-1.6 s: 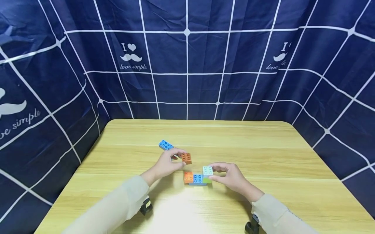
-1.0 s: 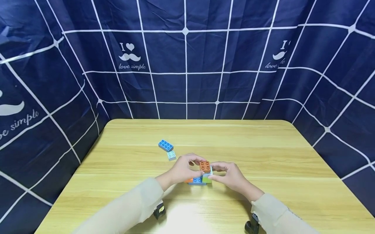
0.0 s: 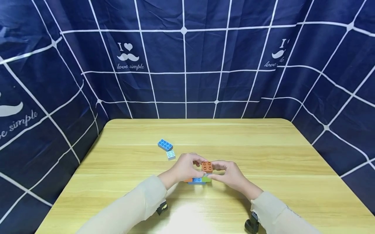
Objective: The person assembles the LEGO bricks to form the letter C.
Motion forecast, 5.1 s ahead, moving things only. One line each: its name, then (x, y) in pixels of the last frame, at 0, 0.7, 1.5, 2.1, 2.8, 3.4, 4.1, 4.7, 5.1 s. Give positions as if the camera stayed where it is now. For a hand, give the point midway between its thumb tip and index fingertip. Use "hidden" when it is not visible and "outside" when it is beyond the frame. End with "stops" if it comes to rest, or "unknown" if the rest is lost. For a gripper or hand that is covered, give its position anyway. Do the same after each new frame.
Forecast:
long blue brick: (165, 145) (165, 145) (165, 145) (165, 147) (167, 149) (166, 148) (173, 146) (192, 162) (197, 164)
left hand: (213, 170) (211, 170) (176, 147) (169, 145) (169, 149) (169, 150) (175, 147) (195, 162) (201, 165)

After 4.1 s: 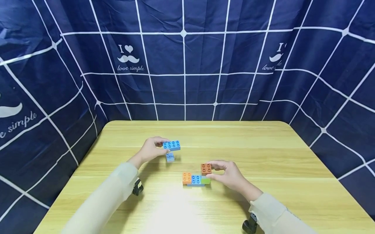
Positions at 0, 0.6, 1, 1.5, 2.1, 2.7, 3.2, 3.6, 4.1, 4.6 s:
long blue brick: (172, 146) (191, 161) (196, 163) stops
left hand: (174, 147) (193, 162) (199, 165) (200, 167) (199, 169) (199, 169) (199, 169) (194, 165) (178, 156) (174, 158)

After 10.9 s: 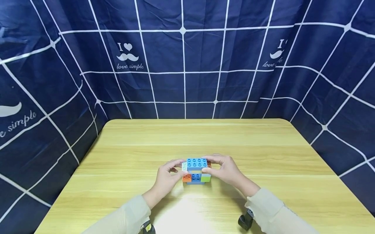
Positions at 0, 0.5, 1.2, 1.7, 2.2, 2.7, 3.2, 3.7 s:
brown square brick: (209, 164) (208, 167) (193, 174) (193, 174) (191, 173) (186, 167) (185, 162) (184, 156)
long blue brick: (197, 164) (196, 163) (194, 160) (194, 160) (195, 160) (197, 160) (195, 156) (192, 150)
pale blue square brick: (185, 166) (184, 164) hidden hidden hidden (208, 159) (204, 162) (201, 155)
left hand: (193, 167) (191, 165) (192, 152) (192, 164) (195, 169) (190, 170) (187, 166) (186, 159)
right hand: (207, 165) (213, 166) (208, 175) (210, 156) (207, 155) (213, 160) (213, 162) (209, 158)

